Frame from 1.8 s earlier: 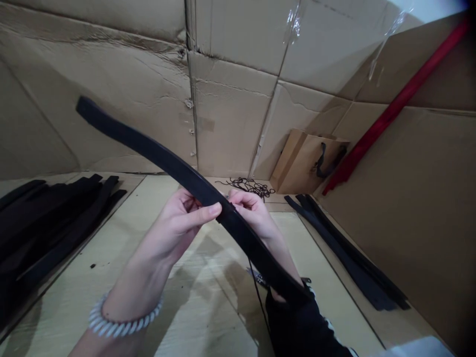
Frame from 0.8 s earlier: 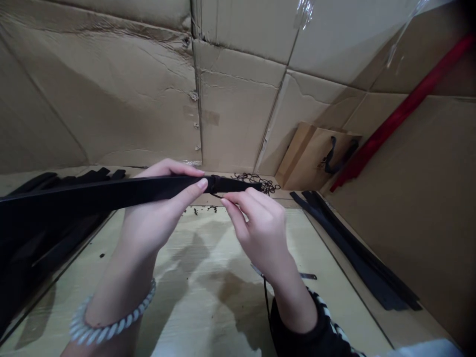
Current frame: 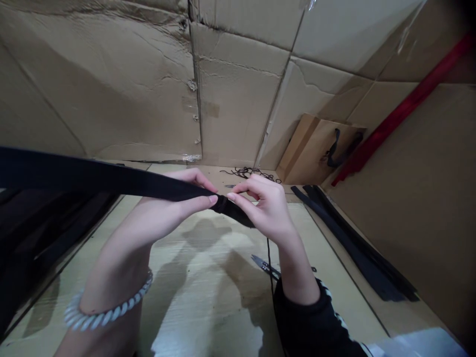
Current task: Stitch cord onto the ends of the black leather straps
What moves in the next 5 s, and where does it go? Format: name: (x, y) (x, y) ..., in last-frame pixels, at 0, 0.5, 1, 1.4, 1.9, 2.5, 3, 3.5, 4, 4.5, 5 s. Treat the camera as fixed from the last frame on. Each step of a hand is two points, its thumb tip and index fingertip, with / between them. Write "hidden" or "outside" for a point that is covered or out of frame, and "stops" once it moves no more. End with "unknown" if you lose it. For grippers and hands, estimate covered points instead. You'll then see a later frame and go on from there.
black leather strap: (216, 201) (211, 223) (215, 172) (208, 189) (208, 209) (197, 235) (224, 189) (204, 181) (187, 221) (213, 204) (204, 175)
dark brown cord: (224, 202) (224, 223) (224, 180) (216, 194) (220, 210) (215, 234) (239, 206) (214, 188) (205, 222) (235, 216) (216, 182)
left hand: (221, 195)/(216, 197) (214, 214)/(208, 207) (209, 171)/(200, 163) (211, 181)/(207, 183) (216, 202)/(213, 202) (207, 229)/(207, 226) (227, 184)/(218, 177) (207, 172)/(204, 173) (201, 213)/(201, 214) (217, 191)/(206, 188) (210, 168)/(206, 167)
right hand: (226, 194)/(231, 198) (226, 208)/(229, 211) (217, 191)/(209, 196) (222, 196)/(228, 206) (220, 197)/(231, 205) (218, 219)/(228, 222) (228, 189)/(238, 197) (221, 198)/(218, 204) (213, 211)/(218, 216) (224, 199)/(224, 203) (214, 195)/(205, 201)

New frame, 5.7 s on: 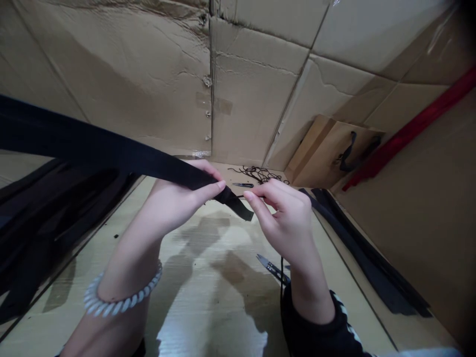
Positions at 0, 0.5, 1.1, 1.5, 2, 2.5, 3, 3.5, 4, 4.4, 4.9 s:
black leather strap: (218, 190) (216, 215) (227, 178) (228, 177) (216, 216) (236, 192) (224, 177) (219, 197) (212, 212) (236, 190) (251, 200)
dark brown cord: (232, 196) (229, 215) (240, 191) (236, 185) (229, 219) (250, 205) (230, 186) (228, 202) (215, 232) (235, 198) (247, 206)
left hand: (228, 181)/(222, 185) (225, 212)/(225, 214) (228, 166)/(223, 161) (236, 167)/(232, 169) (228, 208)/(213, 198) (247, 180)/(215, 173) (232, 161)/(209, 168) (232, 183)/(217, 186) (242, 179)/(220, 176) (233, 184)/(226, 167) (243, 211)/(239, 239)
right hand: (247, 193)/(250, 205) (239, 199)/(244, 204) (225, 193)/(219, 204) (236, 193)/(229, 206) (234, 206)/(243, 214) (242, 190)/(239, 198) (224, 192)/(212, 207) (228, 201)/(238, 217) (212, 225)/(223, 235) (233, 186)/(233, 206) (249, 181)/(248, 186)

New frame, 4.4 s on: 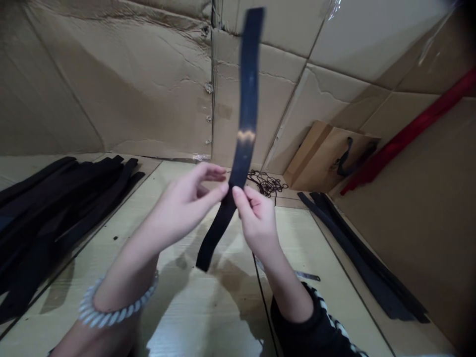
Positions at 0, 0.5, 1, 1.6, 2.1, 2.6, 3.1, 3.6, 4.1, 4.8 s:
black leather strap: (234, 193) (249, 203) (242, 212) (236, 219) (241, 225) (243, 223) (215, 208) (201, 212) (231, 228) (264, 249)
dark brown cord: (233, 201) (245, 209) (240, 225) (235, 228) (239, 234) (243, 234) (222, 199) (209, 206) (232, 221) (250, 242)
left hand: (231, 188)/(225, 171) (241, 214)/(236, 242) (225, 223)/(220, 276) (215, 235)/(212, 287) (203, 268)/(205, 313) (205, 277)/(203, 331) (196, 247)/(203, 269) (184, 253)/(188, 254) (247, 281)/(248, 277) (244, 218)/(248, 231)
right hand: (232, 190)/(231, 209) (247, 185)/(246, 189) (236, 194)/(234, 201) (236, 191)/(234, 197) (241, 192)/(238, 198) (267, 181)/(240, 196) (234, 179)/(228, 190) (235, 201)/(242, 221) (223, 252)/(220, 252) (307, 267)/(286, 309)

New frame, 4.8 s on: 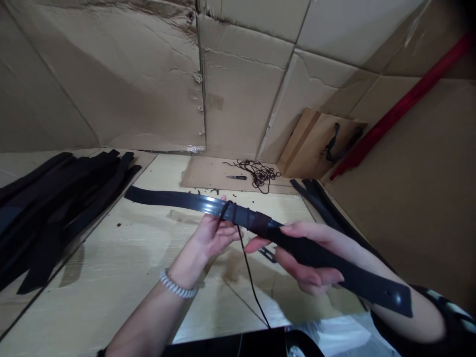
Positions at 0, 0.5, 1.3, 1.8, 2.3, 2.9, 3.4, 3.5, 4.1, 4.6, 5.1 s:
black leather strap: (245, 217) (246, 231) (213, 251) (204, 270) (205, 260) (201, 290) outside outside outside outside outside
dark brown cord: (238, 218) (239, 232) (216, 253) (213, 277) (211, 265) (205, 303) outside hidden hidden hidden outside
left hand: (232, 197)/(237, 209) (239, 211)/(229, 223) (200, 231)/(206, 242) (203, 236)/(199, 258) (202, 232)/(190, 250) (196, 256)/(194, 266) unknown
right hand: (281, 229)/(260, 258) (289, 229)/(261, 274) (241, 266)/(244, 266) (238, 312)/(249, 312) (243, 311)/(251, 313) outside/(246, 353) outside outside outside outside outside

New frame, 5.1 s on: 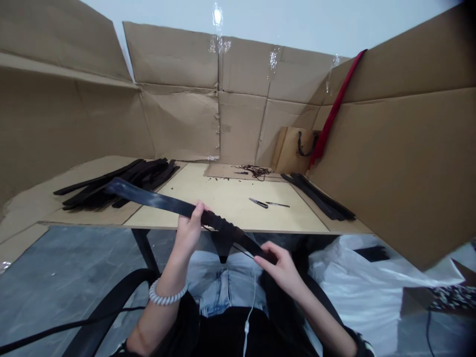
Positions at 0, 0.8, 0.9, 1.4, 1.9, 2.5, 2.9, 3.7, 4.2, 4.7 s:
black leather strap: (212, 220) (212, 230) (215, 224) (215, 243) (212, 244) (206, 248) (205, 251) (203, 232) (199, 237) (195, 242)
dark brown cord: (222, 227) (217, 233) (221, 228) (229, 254) (227, 254) (222, 257) (222, 259) (213, 239) (211, 242) (208, 248)
left hand: (202, 202)/(204, 215) (192, 201)/(203, 211) (207, 220)/(210, 208) (214, 240)/(217, 226) (207, 245)/(212, 232) (203, 247)/(208, 234) (207, 252)/(210, 240) (195, 215)/(202, 221) (183, 214)/(191, 230) (173, 208)/(179, 230)
right hand: (256, 255)/(261, 261) (262, 251)/(261, 276) (264, 256)/(270, 286) (259, 291)/(248, 301) (259, 290)/(250, 297) (261, 290)/(261, 305) (261, 290)/(263, 308) (263, 270)/(265, 265) (263, 276)/(265, 270) (262, 270)/(260, 280)

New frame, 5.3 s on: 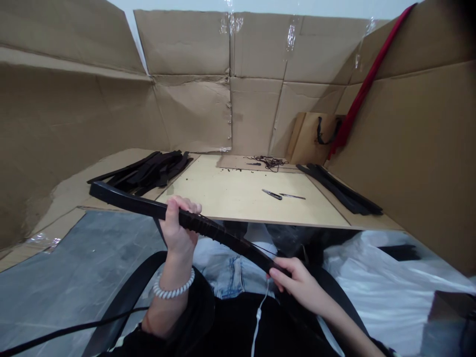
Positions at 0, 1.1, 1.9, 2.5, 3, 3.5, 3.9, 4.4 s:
black leather strap: (203, 226) (208, 227) (203, 234) (203, 252) (204, 271) (211, 259) (206, 269) (206, 267)
dark brown cord: (213, 231) (218, 231) (213, 238) (209, 252) (215, 269) (221, 259) (217, 267) (216, 265)
left hand: (170, 199)/(188, 214) (198, 235)/(202, 214) (182, 229)/(191, 220) (186, 242)/(185, 239) (186, 256)/(188, 255) (196, 246)/(188, 242) (196, 251)/(181, 257) (191, 252)/(189, 253)
right hand: (267, 266)/(272, 282) (279, 271)/(285, 295) (283, 273)/(287, 297) (288, 278)/(292, 303) (293, 282)/(298, 308) (298, 283)/(304, 308) (297, 285)/(303, 309) (297, 284)/(300, 304)

